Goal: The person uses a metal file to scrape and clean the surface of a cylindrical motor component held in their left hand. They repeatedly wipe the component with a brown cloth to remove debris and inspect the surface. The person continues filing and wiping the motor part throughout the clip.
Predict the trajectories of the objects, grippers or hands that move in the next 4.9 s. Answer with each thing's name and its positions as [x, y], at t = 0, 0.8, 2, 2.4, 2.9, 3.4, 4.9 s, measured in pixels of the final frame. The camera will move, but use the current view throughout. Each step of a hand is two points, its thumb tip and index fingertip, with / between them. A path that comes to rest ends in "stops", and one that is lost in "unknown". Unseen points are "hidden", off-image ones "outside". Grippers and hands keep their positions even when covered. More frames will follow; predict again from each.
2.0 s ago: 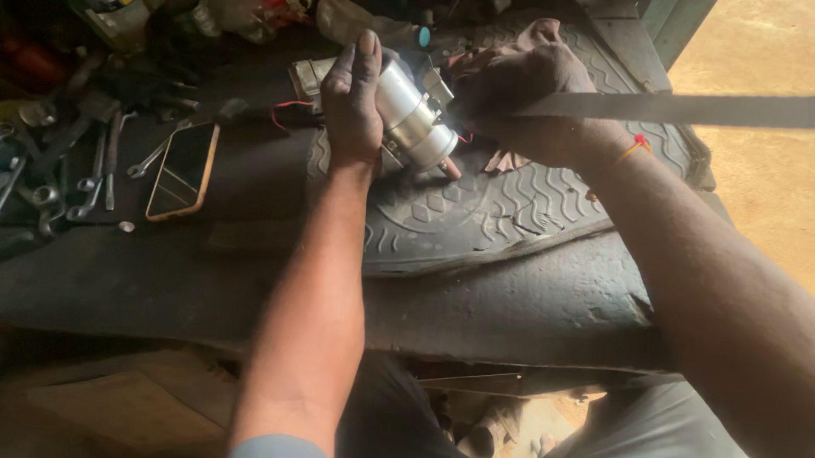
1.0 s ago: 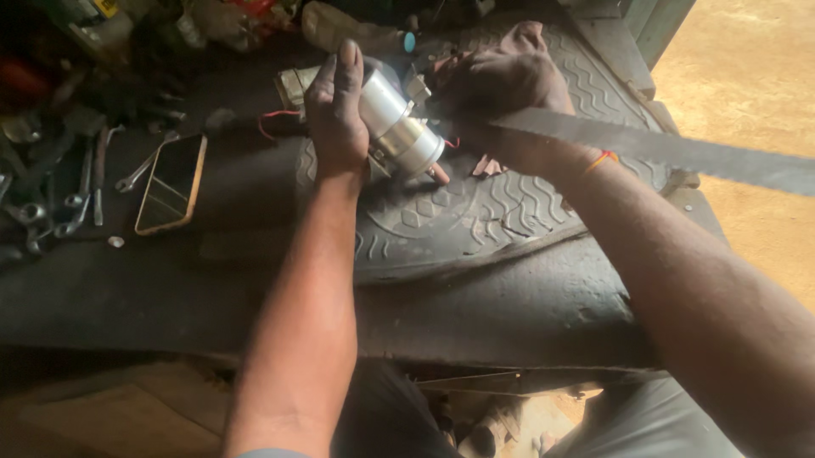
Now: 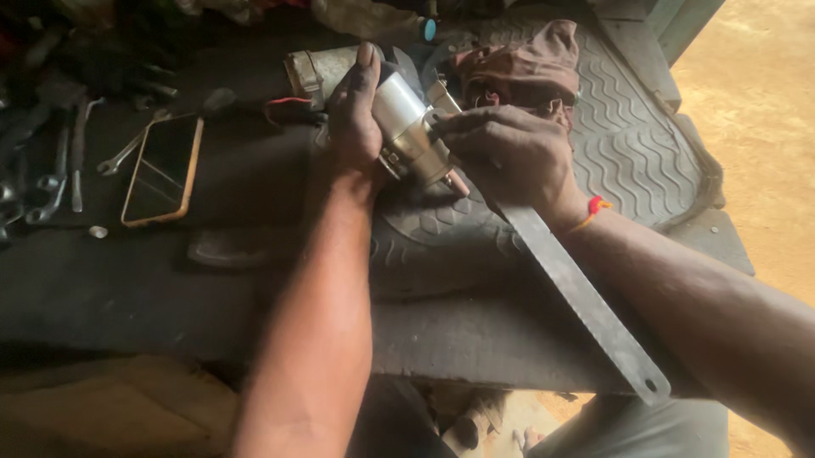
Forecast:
silver cylindrical motor component: [410, 127] [405, 120] [412, 121] [417, 112] [419, 111] [423, 109] [425, 120]
long flat metal file blade: [554, 261] [551, 274] [550, 279] [513, 272] [496, 278] [486, 282] [708, 172]
left hand: [362, 51]/[389, 74] [359, 48]/[387, 68] [359, 55]/[395, 60] [371, 46]/[403, 65] [382, 50]/[409, 69] [384, 50]/[412, 61] [383, 45]/[405, 67]
right hand: [448, 150]/[451, 142] [443, 162]/[445, 155] [455, 171]/[444, 157] [452, 181]/[435, 163] [452, 189]/[438, 170] [447, 185]/[435, 174] [505, 116]/[511, 94]

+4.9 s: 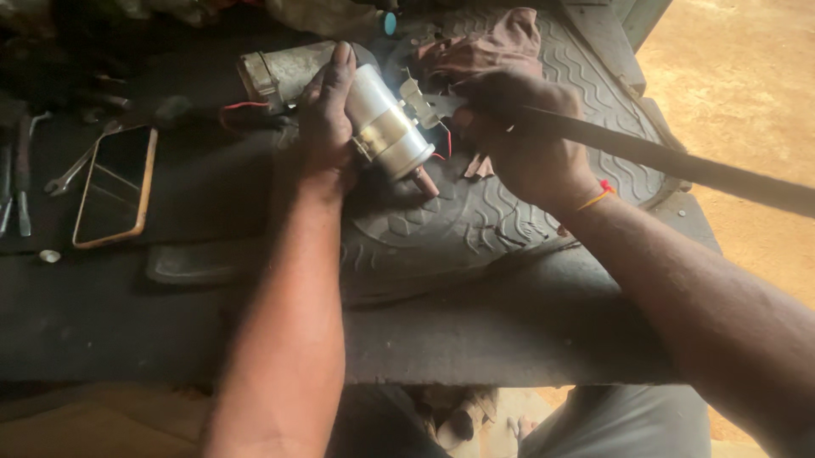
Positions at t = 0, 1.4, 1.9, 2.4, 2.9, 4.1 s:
silver cylindrical motor component: [386, 123] [377, 114] [372, 109] stops
long flat metal file blade: [662, 159] [563, 114] [557, 85] [560, 82] [568, 101] [554, 184]
left hand: [335, 50]/[361, 70] [332, 54]/[364, 65] [325, 49]/[362, 54] [333, 52]/[366, 57] [329, 50]/[365, 62] [326, 58]/[339, 29]
right hand: [463, 114]/[468, 92] [422, 160]/[417, 149] [390, 135]/[406, 126] [387, 143]/[405, 135] [390, 134]/[410, 135] [373, 135]/[388, 124]

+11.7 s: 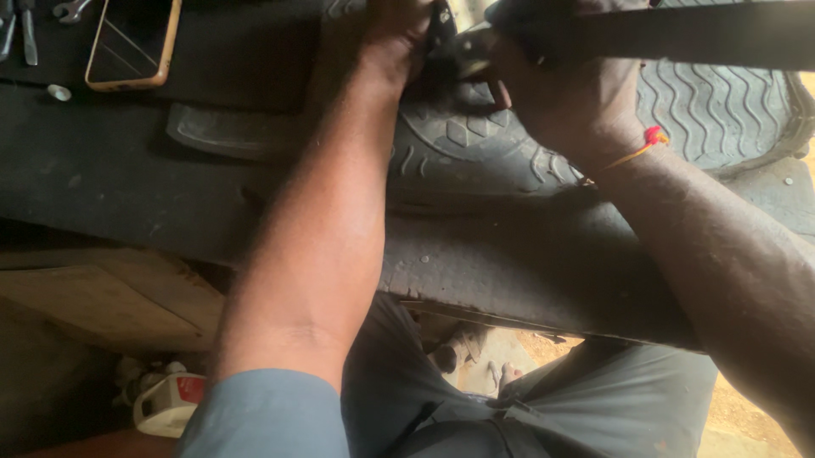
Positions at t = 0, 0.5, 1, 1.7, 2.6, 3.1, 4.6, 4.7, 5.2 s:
silver cylindrical motor component: hidden hidden hidden [482, 13] [476, 11] [495, 19] [518, 106] [531, 103] [576, 82]
long flat metal file blade: [662, 34] [673, 40] [742, 13] outside outside outside outside stops
right hand: [509, 46]/[509, 36] [503, 37]/[511, 32] [547, 5]/outside [577, 9]/[572, 2] [538, 4]/[527, 9] outside [515, 63]/outside [522, 65]/outside [577, 3]/outside

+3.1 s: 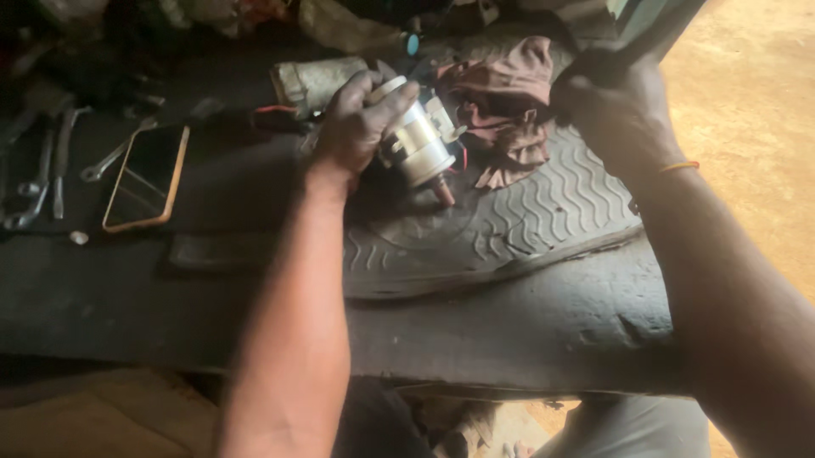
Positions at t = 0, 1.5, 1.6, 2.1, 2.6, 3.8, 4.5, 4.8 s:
silver cylindrical motor component: [413, 132] [439, 192] [450, 188] [466, 173] [475, 144] [451, 139] [424, 127] [414, 123]
long flat metal file blade: [649, 41] [609, 96] stops
brown cloth: [502, 104] [496, 73] [507, 77] [521, 84] [510, 83] [511, 115] [506, 150] [492, 147]
left hand: [404, 92]/[402, 97] [419, 58]/[445, 63] [427, 55]/[447, 65] [446, 74]/[449, 25] [507, 174]/[475, 92] [496, 136]/[467, 95] [384, 71]/[397, 86] [378, 70]/[389, 84]
right hand: [562, 84]/[555, 89] [424, 165]/[427, 95] [429, 165]/[429, 77] [451, 123]/[454, 79] [485, 97]/[515, 90] [505, 77]/[483, 92] [534, 61]/[522, 54] [505, 87]/[491, 71]

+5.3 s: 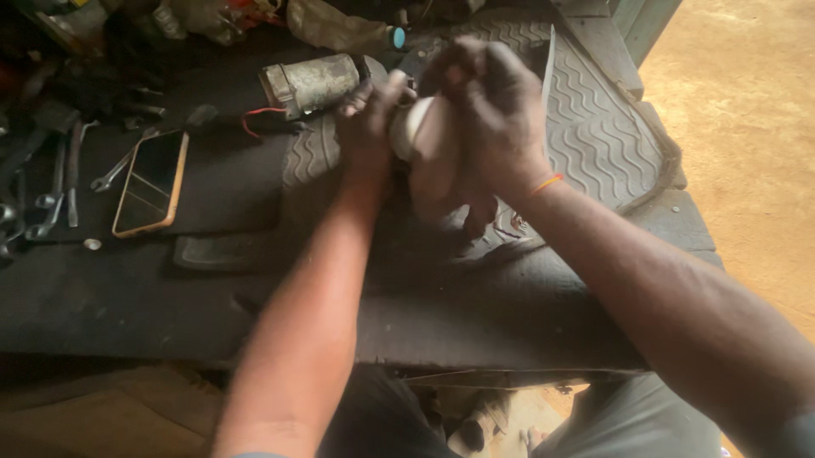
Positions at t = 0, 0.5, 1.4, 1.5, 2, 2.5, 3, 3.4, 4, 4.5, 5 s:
silver cylindrical motor component: [407, 130] [354, 99] [367, 109] [370, 102] [374, 111] [365, 107] [374, 104] [360, 102] [358, 91] [377, 123] [413, 123]
brown cloth: [446, 146] [457, 140] [478, 116] [488, 112] [458, 101] [453, 113] [475, 108] [461, 124] [456, 117] [464, 115] [464, 129]
left hand: [386, 81]/[401, 83] [296, 69]/[348, 61] [344, 73]/[393, 84] [344, 71]/[392, 82] [350, 63]/[396, 73] [343, 66]/[387, 70] [334, 69]/[377, 66] [322, 73]/[361, 66] [372, 65]/[410, 64] [364, 65]/[397, 66] [384, 53]/[412, 54]
right hand: [454, 72]/[448, 63] [537, 42]/[517, 53] [413, 189]/[421, 107] [434, 181]/[429, 131] [426, 147]/[432, 92] [424, 164]/[413, 125] [464, 121]/[460, 102] [392, 221]/[412, 124] [394, 192]/[409, 104] [455, 119]/[457, 93] [452, 123]/[451, 92]

